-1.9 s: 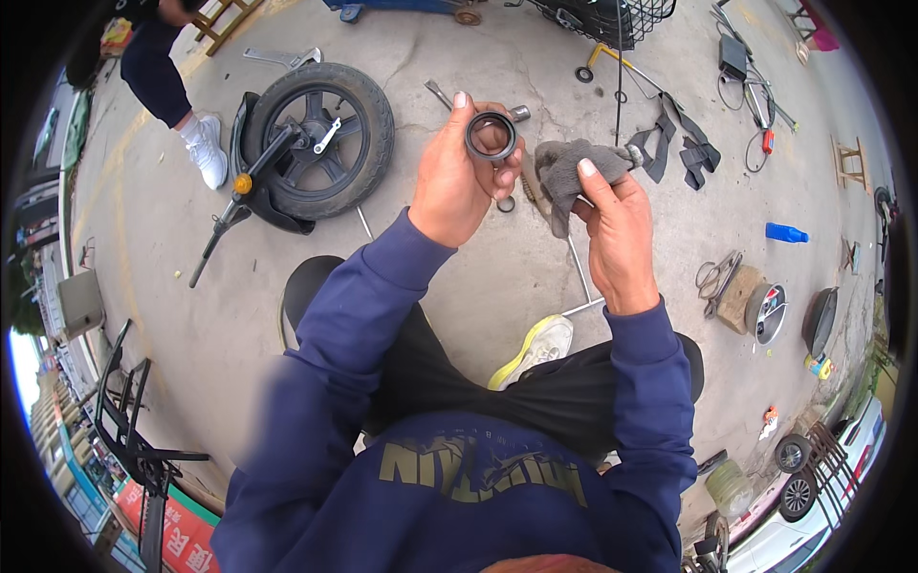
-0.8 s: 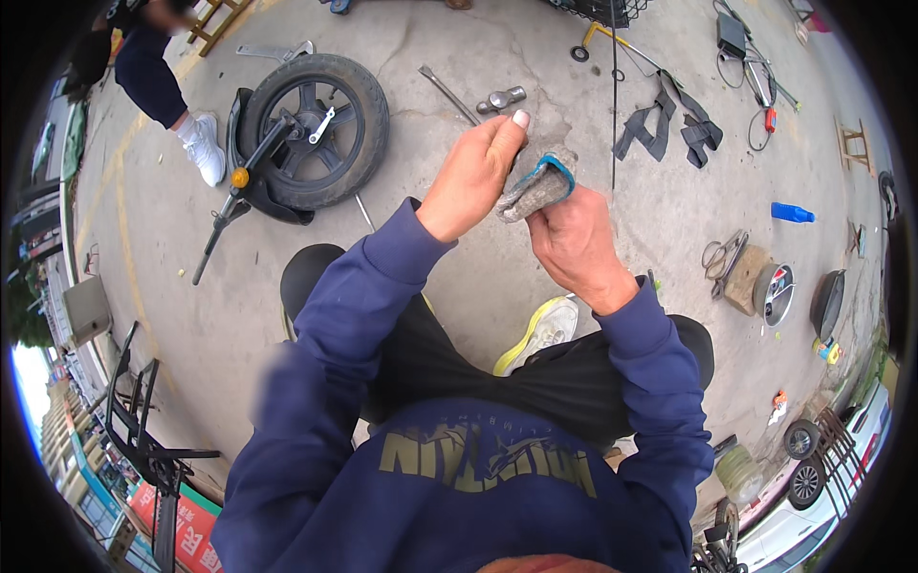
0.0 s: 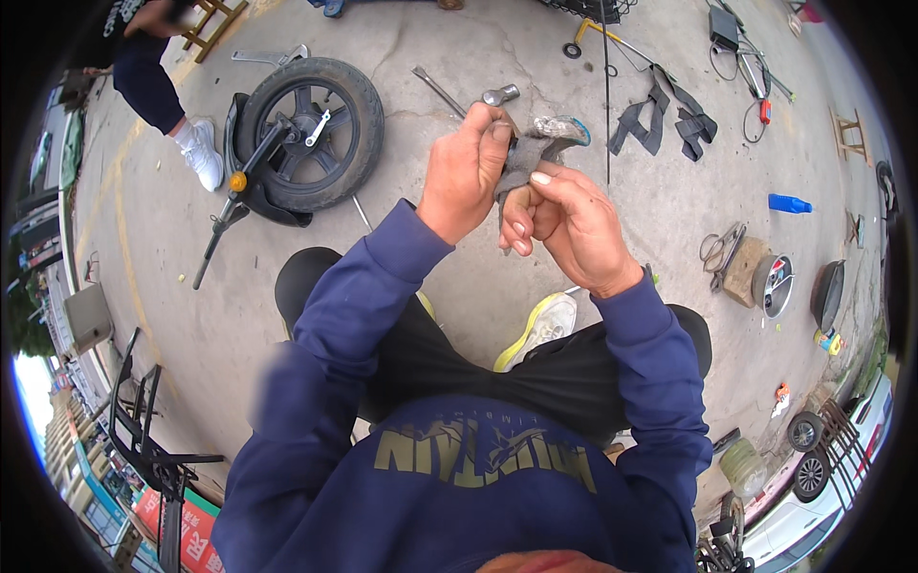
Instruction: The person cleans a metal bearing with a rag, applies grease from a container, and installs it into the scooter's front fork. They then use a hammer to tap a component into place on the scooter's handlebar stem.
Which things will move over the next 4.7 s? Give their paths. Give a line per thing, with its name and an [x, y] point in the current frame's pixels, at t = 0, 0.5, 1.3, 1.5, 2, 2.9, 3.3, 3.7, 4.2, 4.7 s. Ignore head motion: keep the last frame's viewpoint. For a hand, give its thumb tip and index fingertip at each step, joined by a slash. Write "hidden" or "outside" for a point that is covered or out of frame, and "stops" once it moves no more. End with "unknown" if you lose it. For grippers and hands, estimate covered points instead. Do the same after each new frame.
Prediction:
black metal bearing ring: [509, 138] [525, 134] [552, 130] [551, 137] [536, 133] hidden hidden hidden hidden hidden
grey work glove rag: [534, 153] [532, 138] [579, 129] [579, 129] [573, 114] [544, 144] [536, 146] [532, 155] [529, 157] [539, 139]
left hand: [505, 121]/[505, 130] [512, 141]/[510, 130] [553, 151]/[545, 111] [549, 160]/[551, 115] [543, 158]/[541, 113] [516, 154]/[525, 118] [501, 155]/[509, 117] [481, 159]/[500, 118] [495, 164]/[498, 128] [504, 141]/[509, 128]
right hand: [541, 173]/[526, 204] [536, 141]/[532, 175] [585, 133]/[574, 151] [587, 137]/[572, 153] [568, 130]/[554, 144] [541, 127]/[518, 136] [532, 135]/[513, 138] [524, 142]/[502, 135] [527, 139]/[506, 145] [521, 152]/[508, 148]

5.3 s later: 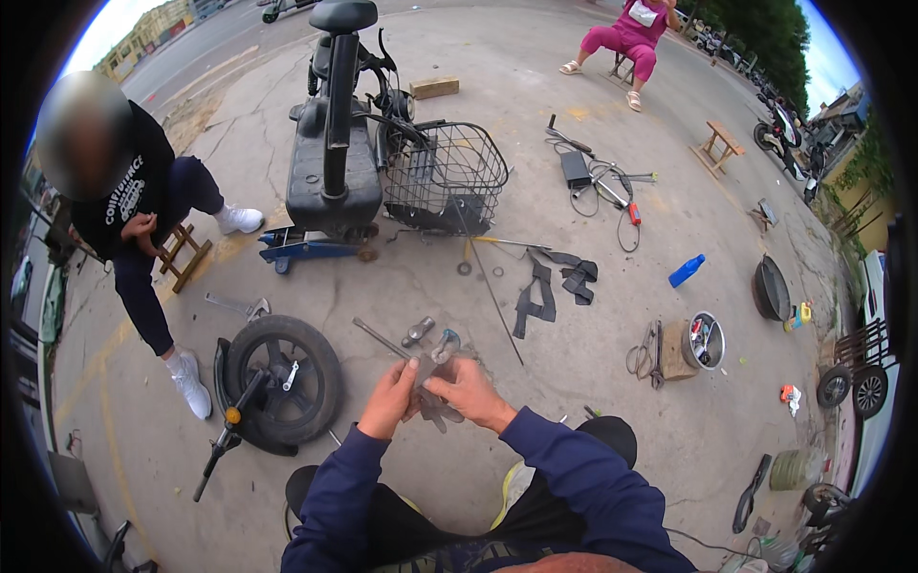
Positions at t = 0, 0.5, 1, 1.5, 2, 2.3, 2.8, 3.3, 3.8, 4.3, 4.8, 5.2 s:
black metal bearing ring: hidden hidden hidden [395, 355] [405, 348] [407, 407] [410, 429] stops
black metal bearing ring: [439, 396] [439, 396] [439, 396] [439, 396] [439, 396] [439, 396] [439, 396] [438, 389] [408, 360] [354, 380] [399, 366] [398, 367]
grey work glove rag: [433, 372] [445, 364] [452, 376] [436, 359] [531, 299] [536, 313] [522, 344] [520, 331] [474, 336] [434, 362] [427, 356] [424, 365]
left hand: [413, 362]/[419, 371] [427, 357]/[432, 349] [438, 350]/[438, 378] [395, 329]/[415, 354] [383, 335]/[416, 336] [406, 393]/[405, 400] [412, 417]/[397, 417] [437, 396]/[430, 381] [397, 373]/[403, 334] [349, 382]/[374, 351] [407, 385]/[399, 348] [401, 394]/[403, 359]
right hand: [424, 379]/[418, 378] [440, 365]/[437, 357] [455, 380]/[442, 369] [439, 371]/[439, 360] [567, 292]/[548, 268] [578, 294]/[562, 277] [561, 302]/[536, 292] [549, 300]/[534, 283] [491, 331]/[475, 315] [454, 353]/[431, 334] [422, 366]/[417, 363] [419, 373]/[408, 368]

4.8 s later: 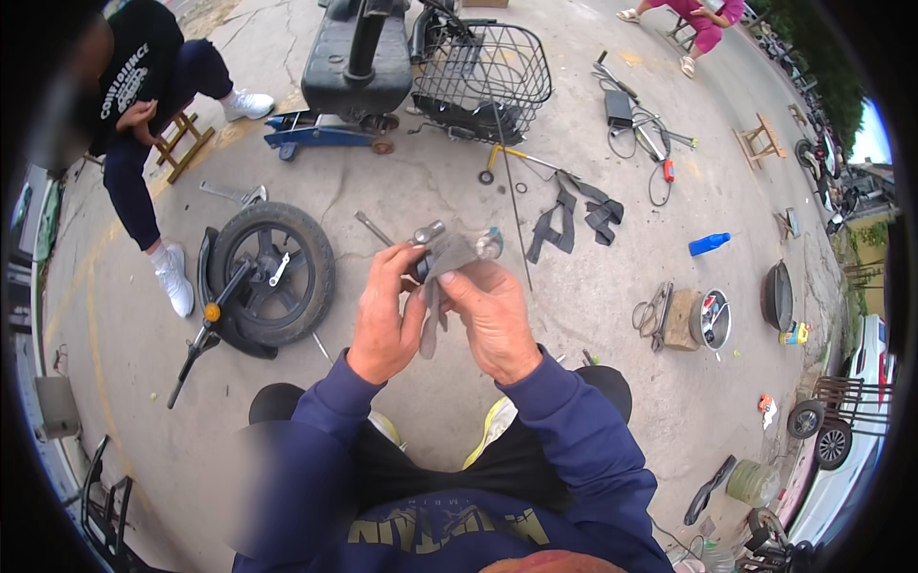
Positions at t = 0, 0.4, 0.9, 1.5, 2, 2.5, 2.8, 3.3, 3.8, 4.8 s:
black metal bearing ring: [419, 268] [418, 269] [417, 271] [400, 291] hidden hidden hidden [378, 293] [385, 288] [395, 280]
grey work glove rag: [450, 262] [443, 273] [444, 269] [447, 279] [426, 298] [414, 280] [423, 311] [417, 295] [428, 292] [439, 252]
left hand: [418, 293]/[417, 248] [409, 302]/[421, 261] [412, 289]/[414, 252] [424, 297]/[420, 256] [410, 291]/[398, 268] [392, 268]/[383, 270] [391, 266]/[404, 285] [410, 293]/[395, 268] [410, 268]/[401, 274] [394, 246]/[404, 263]
right hand: [443, 273]/[437, 268] [437, 281]/[423, 273] [428, 288]/[421, 274] [444, 293]/[435, 277] [430, 304]/[415, 291] [410, 302]/[399, 301] [410, 329]/[407, 318] [421, 303]/[408, 288] [423, 303]/[411, 291] [458, 245]/[447, 240]

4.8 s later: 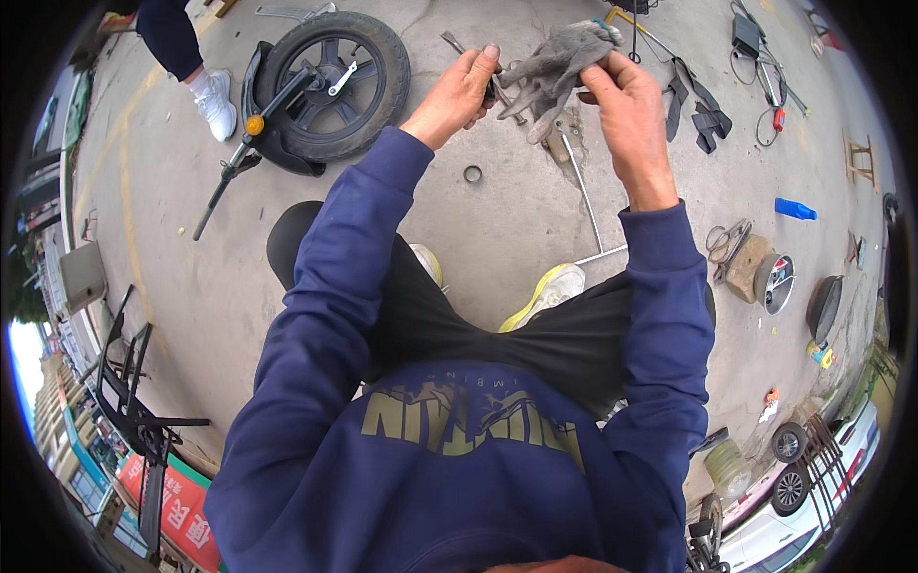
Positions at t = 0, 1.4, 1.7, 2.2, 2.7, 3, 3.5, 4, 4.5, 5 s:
black metal bearing ring: [492, 89] [498, 175] stops
grey work glove rag: [556, 69] [614, 172] [686, 178] hidden hidden hidden outside outside outside outside
left hand: [493, 57]/[497, 82] [706, 63]/outside [754, 17]/[718, 3] unknown
right hand: [585, 66]/[568, 59] [619, 208]/[598, 201] [710, 203]/[698, 181] unknown

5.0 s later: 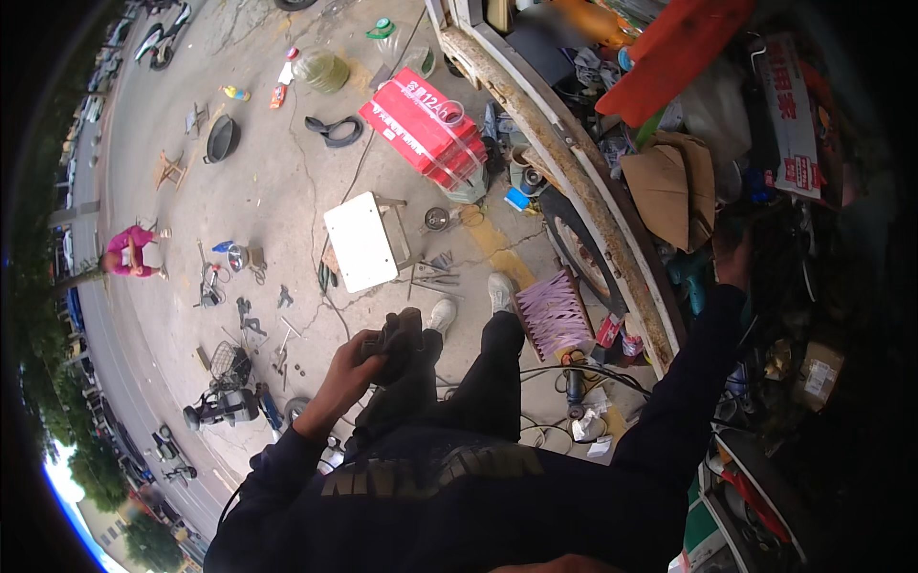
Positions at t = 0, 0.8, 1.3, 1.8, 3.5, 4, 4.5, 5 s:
grey work glove rag: [399, 344] [413, 348] [368, 378] [292, 402] [230, 468] [262, 432] hidden hidden
orange and white grease tub: hidden hidden [781, 232] [452, 300] [223, 468] [254, 430] [267, 424] [280, 401]
round white tub lid: hidden hidden hidden [513, 251] [228, 440] [259, 404] [269, 407] [277, 389]
left hand: [382, 359]/[388, 342] [412, 367]/[412, 354] [380, 388]/[374, 359] [315, 409]/[322, 394] [231, 464]/[237, 458] [262, 427]/[268, 422] [282, 421]/[281, 415] [290, 402]/[288, 391]
right hand: [742, 224]/[729, 217] [719, 162]/[706, 163] [744, 177]/[737, 179] [505, 276]/[509, 257] [224, 439]/[234, 438] [254, 407]/[263, 408] [272, 413]/[266, 409] [280, 398]/[276, 390]

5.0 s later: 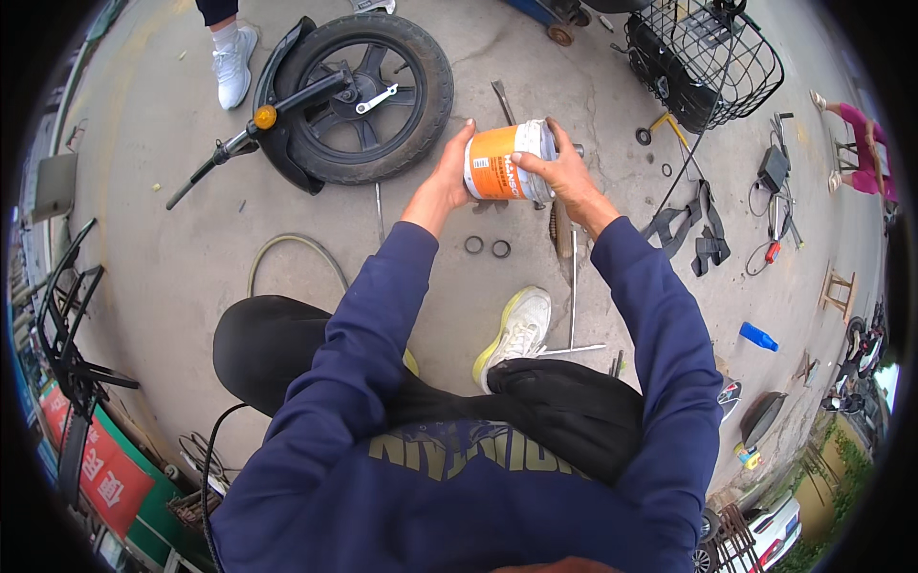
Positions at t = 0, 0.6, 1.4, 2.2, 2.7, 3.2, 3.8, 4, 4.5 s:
grey work glove rag: hidden [410, 194] [398, 207] [398, 207] [415, 191] [407, 228] [539, 141] [621, 143] [636, 248]
orange and white grease tub: [502, 163] [479, 176] [479, 171] [464, 172] [489, 172] stops
round white tub lid: [544, 160] [484, 168] [483, 167] [472, 165] [560, 215] [574, 216] [570, 223] stops
left hand: [473, 123]/[507, 139] [432, 223]/[411, 177] [479, 210]/[455, 149] [483, 202]/[444, 149] [431, 200]/[414, 171] [399, 214]/[389, 200] [526, 141]/[519, 107] [549, 32]/[540, 18] outside
right hand: [513, 155]/[547, 120] [468, 199]/[486, 134] [465, 204]/[479, 137] [480, 199]/[457, 138] [548, 218]/[562, 183] [603, 192]/[589, 200] [545, 154]/[522, 131] [608, 149]/[595, 140] [644, 251]/[631, 244]

